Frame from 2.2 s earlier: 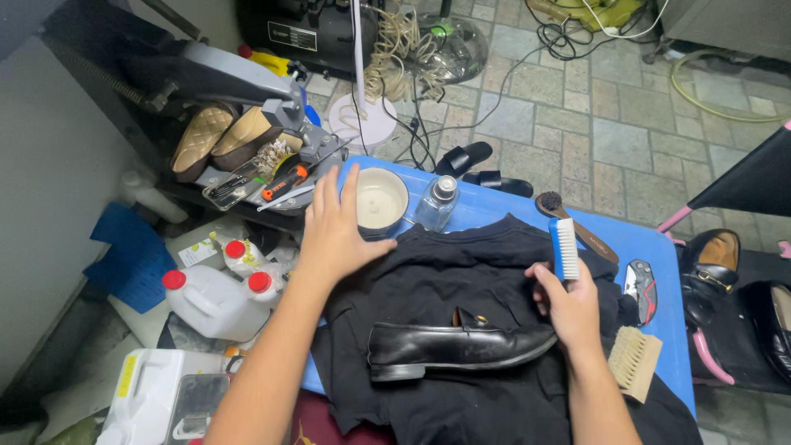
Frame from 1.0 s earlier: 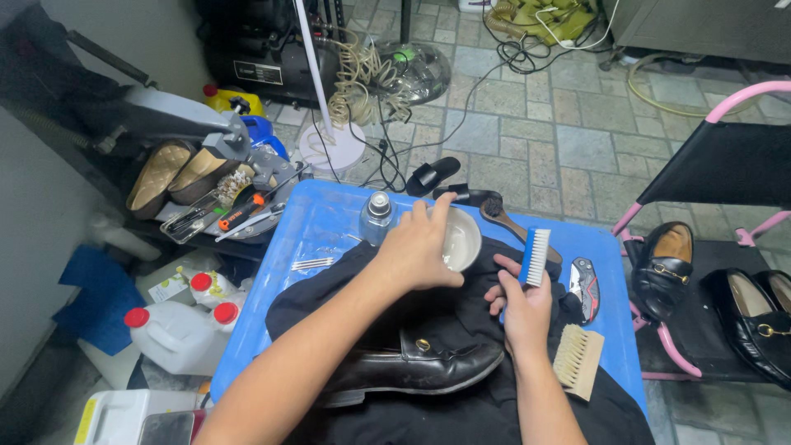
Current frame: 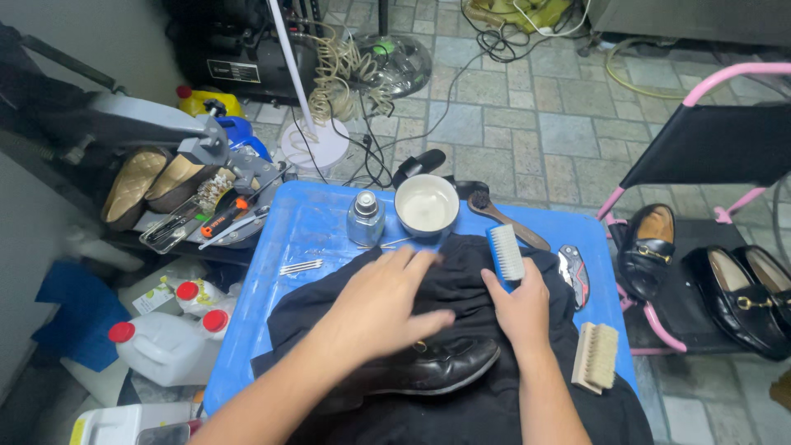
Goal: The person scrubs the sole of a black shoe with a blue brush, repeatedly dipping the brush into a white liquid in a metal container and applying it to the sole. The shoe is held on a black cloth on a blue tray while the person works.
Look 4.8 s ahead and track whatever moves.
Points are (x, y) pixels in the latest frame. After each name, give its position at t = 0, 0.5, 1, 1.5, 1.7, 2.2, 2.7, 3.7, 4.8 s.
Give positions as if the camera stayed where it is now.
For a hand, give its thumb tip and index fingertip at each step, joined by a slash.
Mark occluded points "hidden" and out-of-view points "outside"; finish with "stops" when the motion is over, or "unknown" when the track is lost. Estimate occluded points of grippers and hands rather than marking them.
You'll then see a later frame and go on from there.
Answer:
black leather loafer: (408, 370) (406, 360) (402, 334) (396, 338) (401, 342) (406, 341) (407, 325) (412, 329) (414, 329)
blue scrub brush: (504, 255) (502, 239) (442, 209) (455, 201) (478, 218) (485, 246) (495, 326) (457, 348) (448, 223)
left hand: (442, 326)/(428, 266) (389, 369)/(398, 316) (395, 315)/(408, 292) (389, 320)/(392, 297) (389, 329)/(383, 309) (383, 380)/(397, 309) (404, 364)/(404, 294) (404, 369)/(401, 291) (403, 371)/(398, 293)
right hand: (484, 270)/(505, 268) (499, 268)/(505, 247) (456, 222)/(457, 210) (463, 221)/(473, 199) (475, 235)/(496, 217) (479, 265)/(499, 241) (497, 354)/(510, 321) (468, 353)/(490, 326) (447, 242)/(465, 224)

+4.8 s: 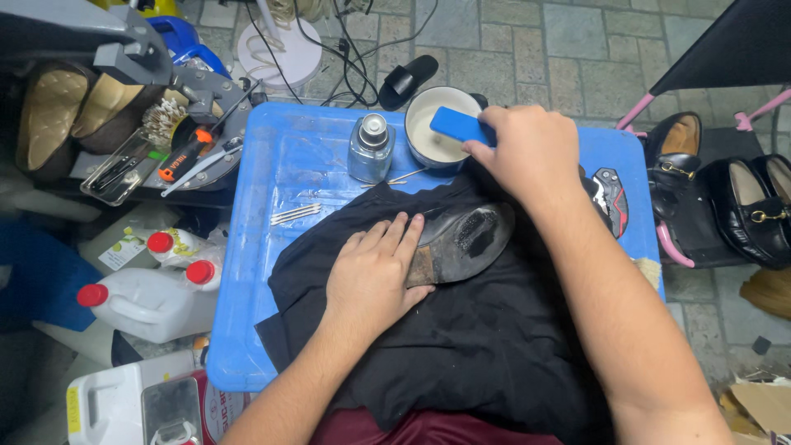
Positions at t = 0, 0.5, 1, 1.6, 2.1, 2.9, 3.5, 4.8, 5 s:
black leather loafer: (435, 251) (433, 254) (433, 255) (438, 262) (435, 269) (428, 264) (425, 261) (408, 256) (408, 261)
blue scrub brush: (465, 127) (464, 115) (532, 199) (491, 268) (499, 251) (511, 242) (508, 217) (498, 266) (470, 298)
left hand: (426, 294)/(415, 214) (419, 298)/(415, 215) (419, 298)/(414, 217) (426, 308)/(416, 232) (426, 308)/(416, 236) (425, 309)/(405, 228) (411, 309)/(404, 227) (367, 217)/(355, 200) (358, 229)/(351, 215)
right hand: (464, 150)/(485, 127) (473, 138)/(489, 115) (529, 216)/(542, 183) (498, 277)/(512, 246) (500, 260)/(515, 236) (508, 256)/(521, 236) (503, 229)/(520, 205) (502, 285)/(506, 246) (489, 305)/(490, 264)

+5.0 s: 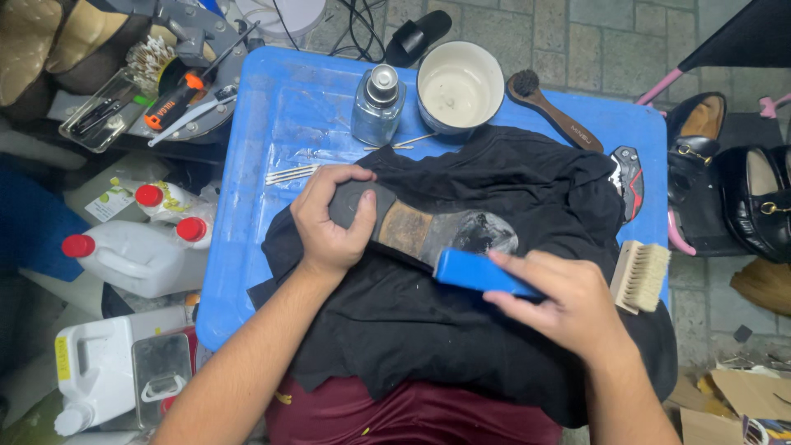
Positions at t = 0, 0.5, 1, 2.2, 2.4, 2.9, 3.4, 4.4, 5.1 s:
black leather loafer: (420, 229) (418, 233) (414, 232) (415, 231) (421, 228) (417, 226) (422, 232) (434, 238) (438, 236)
blue scrub brush: (482, 273) (476, 249) (468, 251) (465, 248) (507, 229) (475, 242) (501, 111) (522, 268) (494, 280)
left hand: (367, 190)/(361, 174) (373, 197)/(364, 178) (380, 200)/(367, 180) (376, 199)/(365, 180) (375, 198)/(364, 181) (374, 194)/(361, 177) (369, 196)/(366, 179) (399, 227)/(375, 201) (423, 283)/(394, 219)
right hand: (502, 281)/(508, 238) (495, 265)/(501, 223) (491, 270)/(492, 226) (487, 262)/(492, 221) (494, 262)/(504, 223) (487, 273)/(490, 233) (505, 134)/(530, 101) (524, 283)/(547, 261) (494, 286)/(517, 254)

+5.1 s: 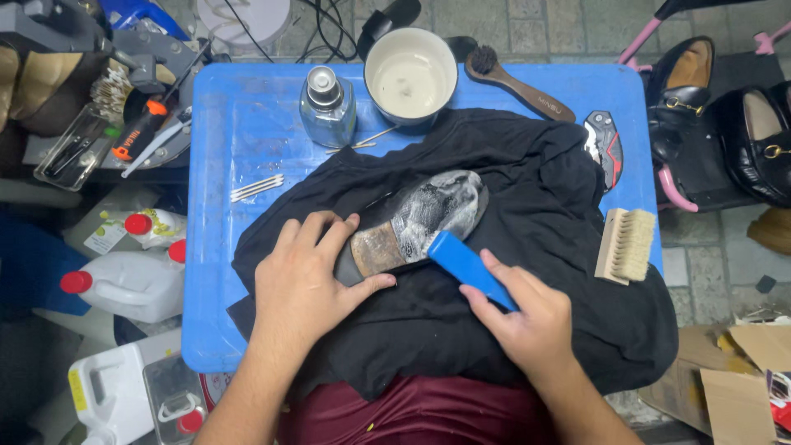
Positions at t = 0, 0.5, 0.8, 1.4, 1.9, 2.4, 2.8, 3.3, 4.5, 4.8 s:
black leather loafer: (403, 232) (399, 234) (393, 234) (393, 235) (391, 237) (385, 241) (385, 234) stops
blue scrub brush: (471, 269) (479, 256) (505, 228) (513, 226) (477, 248) (463, 207) (439, 247) (436, 251) (474, 235) (467, 248)
left hand: (393, 282)/(356, 220) (388, 282)/(351, 217) (378, 283)/(345, 217) (374, 288)/(347, 214) (372, 292)/(340, 207) (371, 286)/(337, 221) stops
right hand: (471, 276)/(492, 241) (481, 272)/(504, 245) (504, 248)/(523, 229) (510, 253)/(528, 239) (482, 252)/(500, 226) (476, 232)/(479, 193) (444, 268)/(435, 219) (432, 266)/(420, 221) (462, 255)/(467, 216) (466, 256)/(478, 217)

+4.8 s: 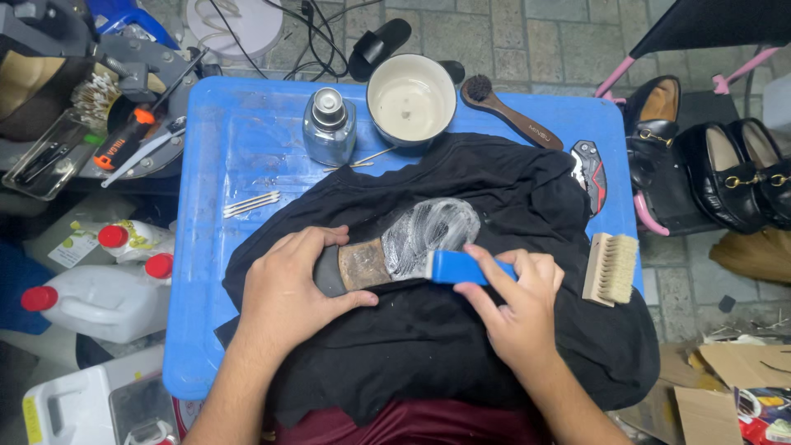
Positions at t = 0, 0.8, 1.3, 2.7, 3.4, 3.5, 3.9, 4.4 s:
black leather loafer: (391, 252) (396, 258) (395, 259) (390, 258) (393, 259) (391, 259) (375, 253) (357, 227)
blue scrub brush: (470, 268) (478, 242) (483, 219) (477, 218) (461, 224) (447, 261) (457, 222) (453, 232)
left hand: (375, 302)/(339, 242) (381, 307)/(344, 253) (377, 307)/(339, 255) (366, 303)/(344, 239) (373, 302)/(348, 240) (373, 302)/(346, 241) (339, 269)/(290, 216) (289, 178)/(288, 165)
right hand: (469, 276)/(480, 239) (488, 251)/(502, 219) (480, 244)/(495, 210) (482, 237)/(483, 204) (461, 243)/(460, 204) (449, 280)/(439, 237) (465, 241)/(463, 199) (461, 255)/(459, 208)

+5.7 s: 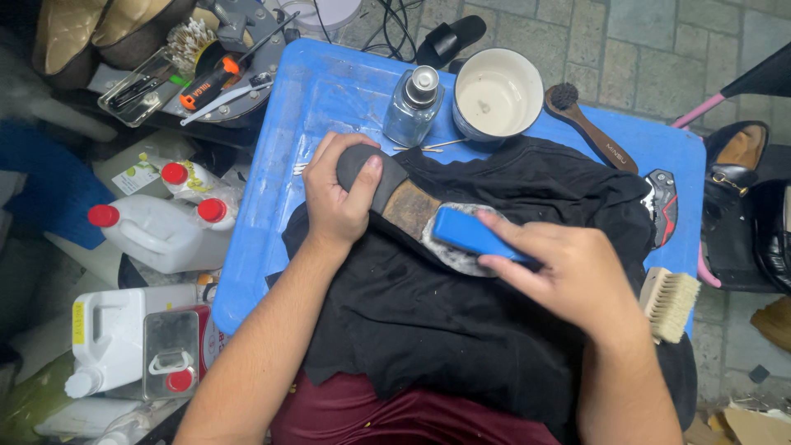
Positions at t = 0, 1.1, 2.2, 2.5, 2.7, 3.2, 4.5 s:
blue scrub brush: (477, 237) (497, 202) (493, 218) (509, 215) (490, 254) (497, 212) (509, 223)
right hand: (496, 260)/(492, 210) (509, 233)/(518, 185) (499, 248)/(508, 205) (506, 250)/(519, 204) (497, 276)/(497, 229) (501, 243)/(517, 203) (501, 257)/(513, 214)

